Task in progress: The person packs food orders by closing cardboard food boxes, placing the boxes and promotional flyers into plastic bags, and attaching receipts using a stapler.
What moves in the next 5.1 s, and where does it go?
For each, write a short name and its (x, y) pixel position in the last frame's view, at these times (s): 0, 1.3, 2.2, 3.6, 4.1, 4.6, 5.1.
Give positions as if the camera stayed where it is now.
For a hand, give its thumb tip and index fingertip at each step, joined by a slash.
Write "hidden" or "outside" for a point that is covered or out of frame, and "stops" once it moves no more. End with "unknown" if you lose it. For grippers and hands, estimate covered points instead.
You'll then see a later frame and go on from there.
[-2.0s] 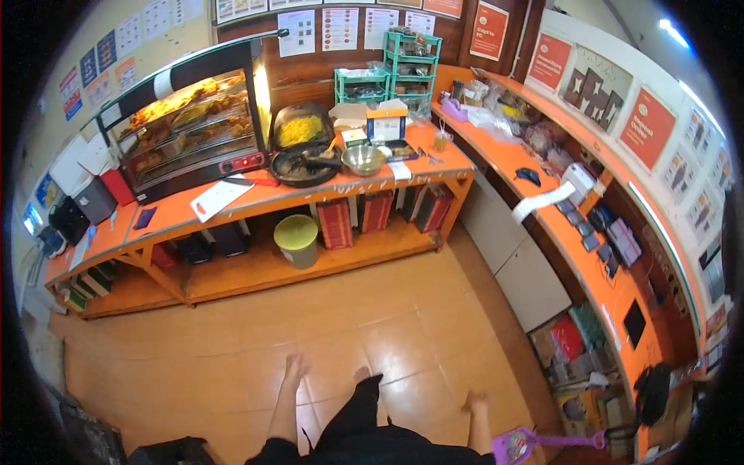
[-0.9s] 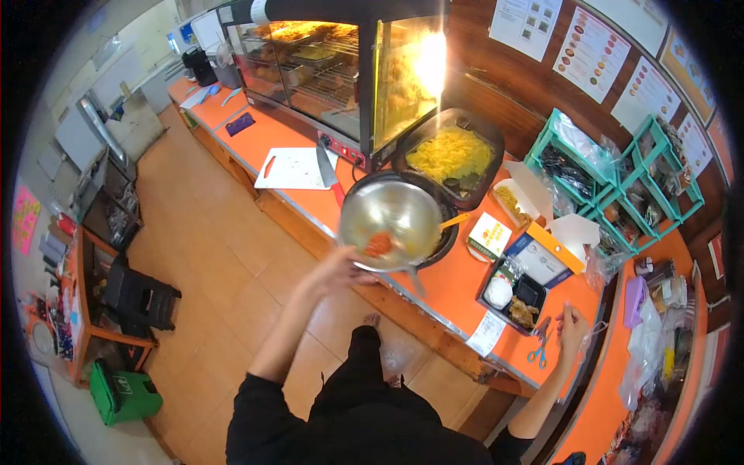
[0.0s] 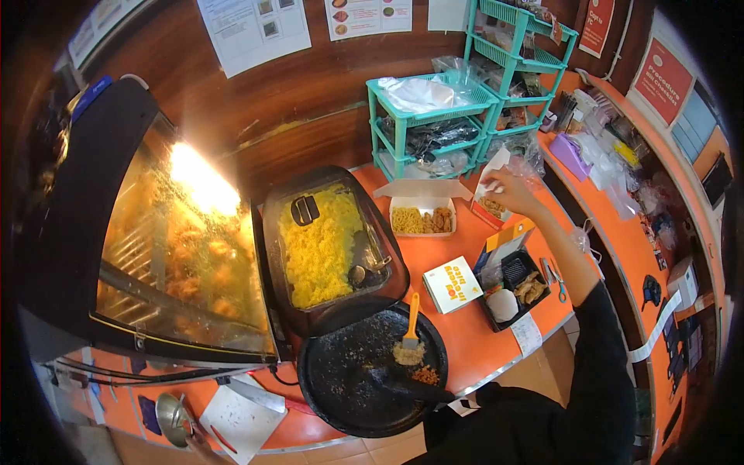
wide white 'joy in every bite' rice box: (422, 214) (427, 214) (433, 214) (439, 214) (446, 205) (557, 156) (573, 177)
open white box of fried chicken bites: (492, 200) (500, 182) stops
left hand: (194, 423)/(195, 421) (412, 209)/(406, 220) (406, 214)/(411, 224) (447, 232)/(442, 199) (457, 222)/(455, 194) (578, 172)/(572, 137) (587, 192)/(582, 166)
right hand: (488, 192)/(485, 181) (442, 203)/(447, 204) (450, 195)/(447, 204) (454, 224)/(441, 204) (588, 155)/(588, 152) (599, 167)/(598, 171) (588, 171)/(589, 170)

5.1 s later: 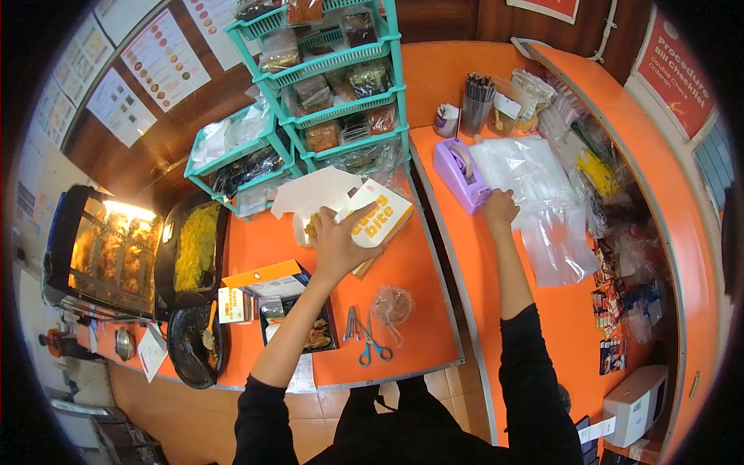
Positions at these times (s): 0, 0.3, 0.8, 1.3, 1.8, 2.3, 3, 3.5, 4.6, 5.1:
wide white 'joy in every bite' rice box: (374, 219) (386, 216) (392, 238) (378, 256) (369, 257) stops
clear plastic carrier bag: hidden hidden hidden hidden hidden (546, 196) (541, 170) (566, 175) outside (222, 456)
flat clear plastic bag: (558, 242) (558, 242) (558, 242) (553, 251) (538, 131) hidden hidden hidden hidden hidden
left hand: (379, 248)/(373, 206) (391, 245)/(385, 204) (389, 256)/(391, 216) (378, 271)/(376, 238) (470, 217)/(473, 204) (524, 197)/(531, 182) (534, 155)/(535, 154) (540, 215)/(532, 198) outside (179, 457)/(180, 437)
right hand: (487, 199)/(494, 197) (447, 212)/(447, 215) (433, 241)/(443, 240) (577, 258)/(584, 265) (570, 149)/(570, 150) (549, 211)/(546, 204) (547, 190)/(546, 189) (642, 105)/(646, 116) (261, 453)/(259, 438) (277, 448)/(274, 430)

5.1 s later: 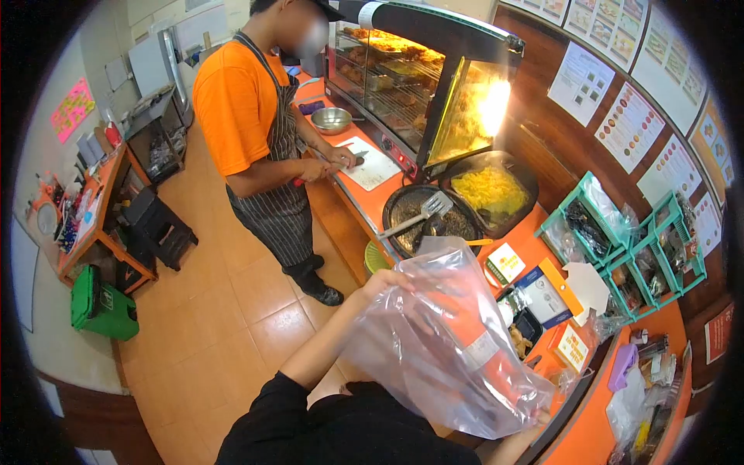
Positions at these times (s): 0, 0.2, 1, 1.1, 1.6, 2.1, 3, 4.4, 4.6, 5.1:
clear plastic carrier bag: (448, 343) (466, 345) (490, 305) (484, 300) (441, 256) (467, 255) (508, 252) outside outside outside
long paper receipt: hidden hidden hidden hidden hidden hidden hidden (459, 50) (577, 174) (607, 443)
left hand: (413, 288)/(445, 282) (428, 280)/(422, 273) (434, 268)/(439, 245) (449, 285)/(458, 264) (385, 254)/(389, 249) (431, 260)/(451, 240) (446, 224)/(442, 212) (454, 55)/(453, 47) (581, 204)/(596, 189) (589, 451)/(605, 441)
right hand: (523, 389)/(524, 376) (534, 370)/(535, 357) (543, 325)/(552, 323) (520, 318)/(534, 311) (533, 306)/(534, 305) (507, 272)/(519, 249) (571, 295)/(589, 263) unknown

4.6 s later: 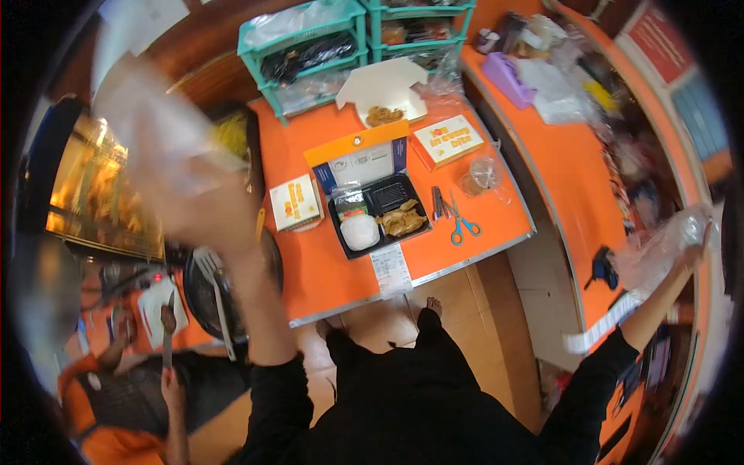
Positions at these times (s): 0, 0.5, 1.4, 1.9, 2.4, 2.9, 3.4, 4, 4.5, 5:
orange Mang Katsu meal box: (370, 195) (370, 195) (370, 195) (370, 195) (370, 195) (370, 195) (385, 172) (399, 166) (398, 199) (399, 224)
clear plastic carrier bag: (663, 248) (627, 177) (620, 171) stops
long paper receipt: (151, 122) (592, 153) (575, 169) stops
short paper receipt: (391, 270) (391, 270) (391, 270) (391, 262) (390, 272) (390, 270) (385, 259) (368, 248) (348, 271) (348, 271)
small metal stapler: (438, 203) (438, 203) (438, 203) (438, 203) (409, 258) (387, 266) stops
left hand: (184, 153)/(156, 114) (594, 198)/(598, 175) (577, 209)/(580, 198) (396, 267)/(384, 262) (389, 291)/(367, 261) (389, 293)/(369, 255) (390, 290)/(368, 251) (384, 280)/(355, 247) (377, 279)/(335, 257) (420, 269)/(412, 256)
right hand: (709, 220)/(703, 206) (638, 200)/(635, 196) (592, 167)/(588, 165) (443, 203)/(451, 193) (411, 257)/(410, 247) (399, 164)/(414, 142) (394, 117)/(405, 108) (436, 135)/(430, 117) (418, 200)/(423, 172) (463, 216)/(442, 208)

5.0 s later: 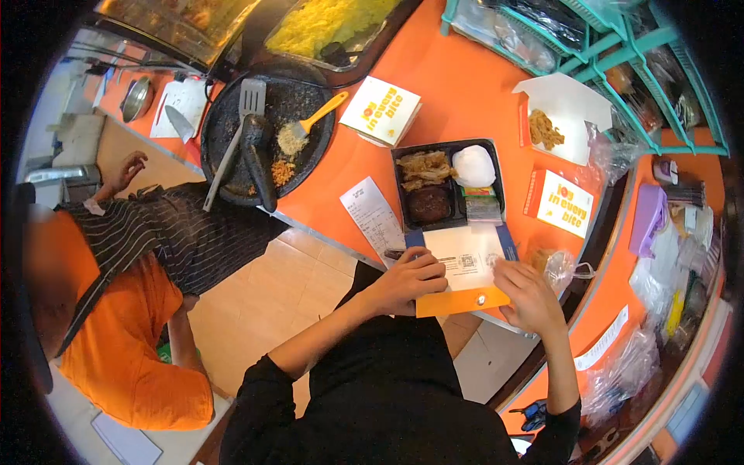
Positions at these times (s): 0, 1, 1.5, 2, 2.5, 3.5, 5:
orange Mang Katsu meal box: (455, 227) (463, 201) (459, 201) (461, 200) (468, 201) (456, 197) (454, 204)
left hand: (431, 298)/(438, 285) (414, 153)/(412, 166) (428, 171)/(420, 168) (443, 178)/(429, 160) (496, 166)/(465, 159) (488, 158)/(455, 158) (521, 178)/(508, 167)
right hand: (507, 299)/(502, 278) (510, 159)/(508, 171) (509, 149)/(511, 162) (504, 146)/(508, 156) (505, 144)/(503, 151) (516, 150)/(503, 151) (649, 263)/(643, 267)

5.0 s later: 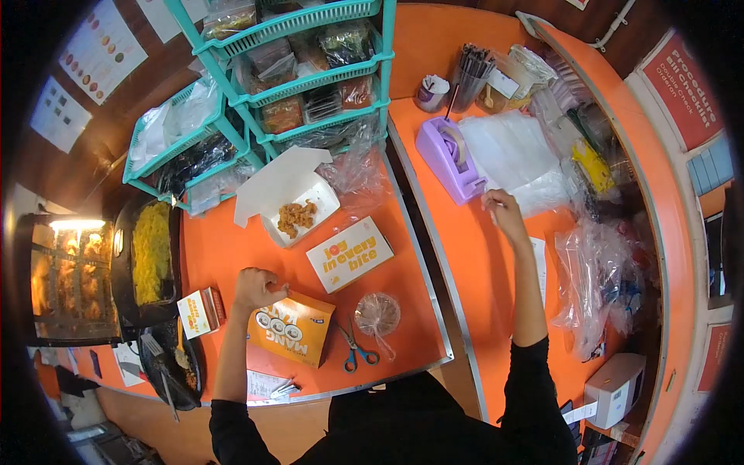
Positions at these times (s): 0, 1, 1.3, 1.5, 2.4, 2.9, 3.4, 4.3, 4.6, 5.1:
orange Mang Katsu meal box: (288, 327) (273, 397) (377, 394) (501, 393) (583, 333) (542, 294) (540, 297) (550, 293) (542, 292) (553, 288)
clear plastic carrier bag: (595, 279) (595, 279) (595, 279) (595, 279) (563, 261) (537, 297) (546, 296) (549, 305) (548, 296) (572, 264)
left hand: (283, 285)/(269, 288) (247, 346)/(244, 350) (366, 305)/(336, 320) (556, 334)/(532, 317) (556, 278)/(572, 244) (499, 303)/(523, 264) (511, 300)/(517, 263) (570, 310)/(578, 280) (525, 266)/(543, 247) (533, 216)/(539, 209)
right hand: (484, 191)/(484, 201) (271, 364)/(263, 366) (443, 412)/(420, 378) (521, 413)/(518, 394) (606, 361)/(595, 351) (569, 309)/(561, 304) (580, 303)/(589, 299) (563, 358)/(584, 320) (573, 296)/(575, 286) (585, 310)/(591, 285)

